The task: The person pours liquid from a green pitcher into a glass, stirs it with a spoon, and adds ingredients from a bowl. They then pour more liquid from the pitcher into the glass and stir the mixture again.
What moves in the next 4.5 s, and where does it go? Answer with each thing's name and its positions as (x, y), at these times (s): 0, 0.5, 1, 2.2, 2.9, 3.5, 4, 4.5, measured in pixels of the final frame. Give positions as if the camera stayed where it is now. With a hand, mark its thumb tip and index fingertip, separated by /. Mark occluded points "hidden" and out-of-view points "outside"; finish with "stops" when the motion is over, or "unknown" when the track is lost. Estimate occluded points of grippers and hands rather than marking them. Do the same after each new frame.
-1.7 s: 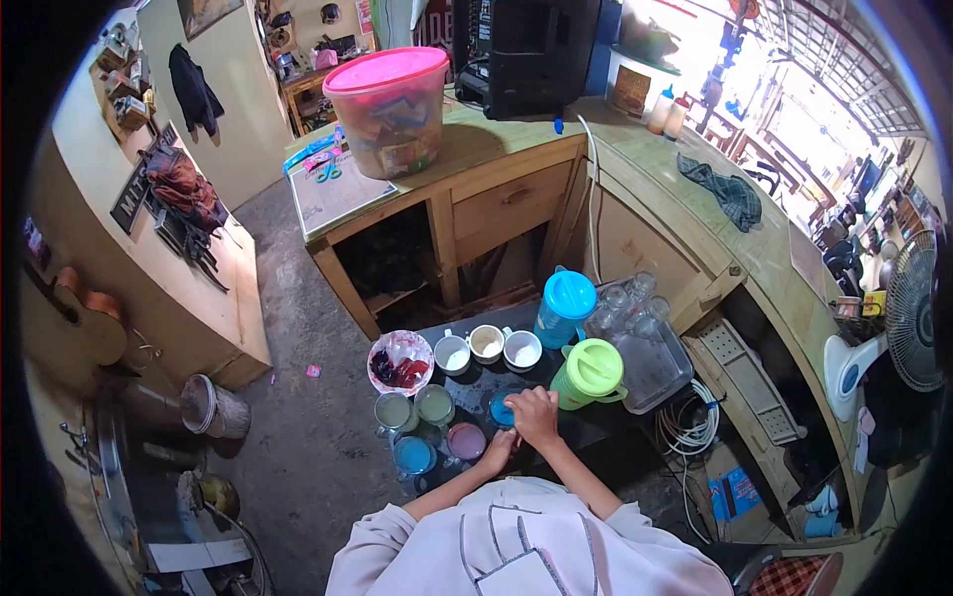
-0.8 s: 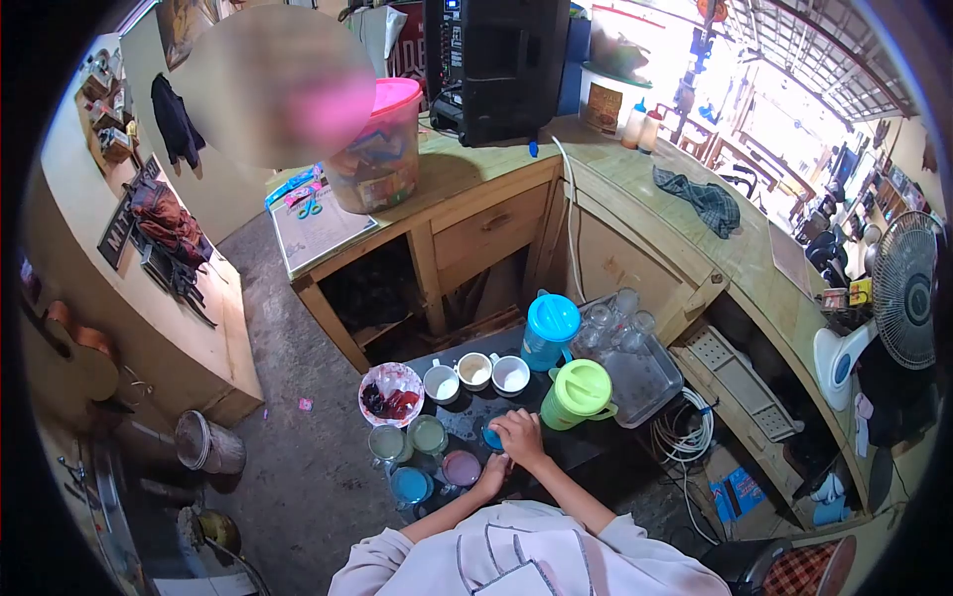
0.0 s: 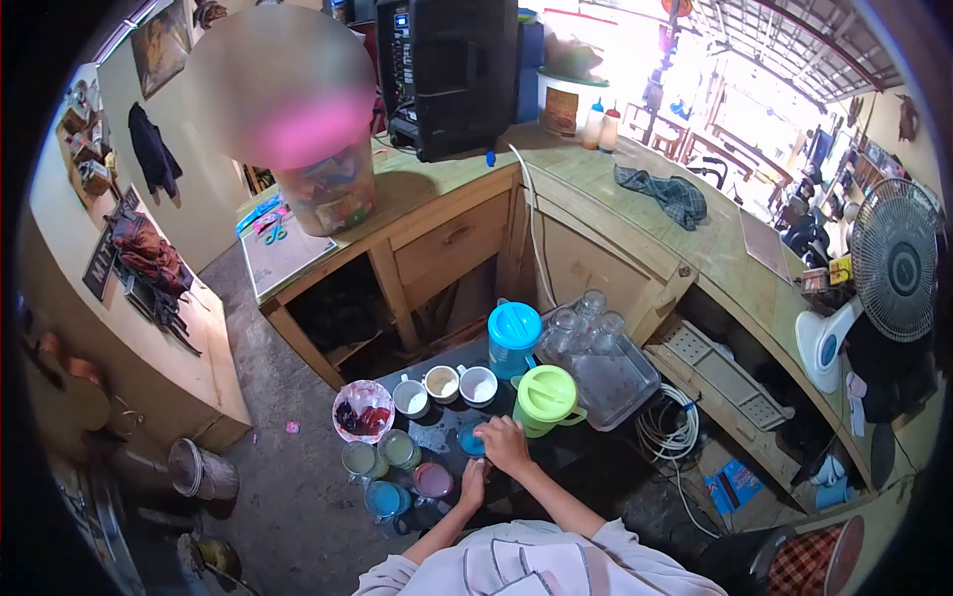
left hand: (479, 460)/(488, 469) (481, 469)/(485, 479) (480, 471)/(485, 481) (479, 470)/(483, 486) stops

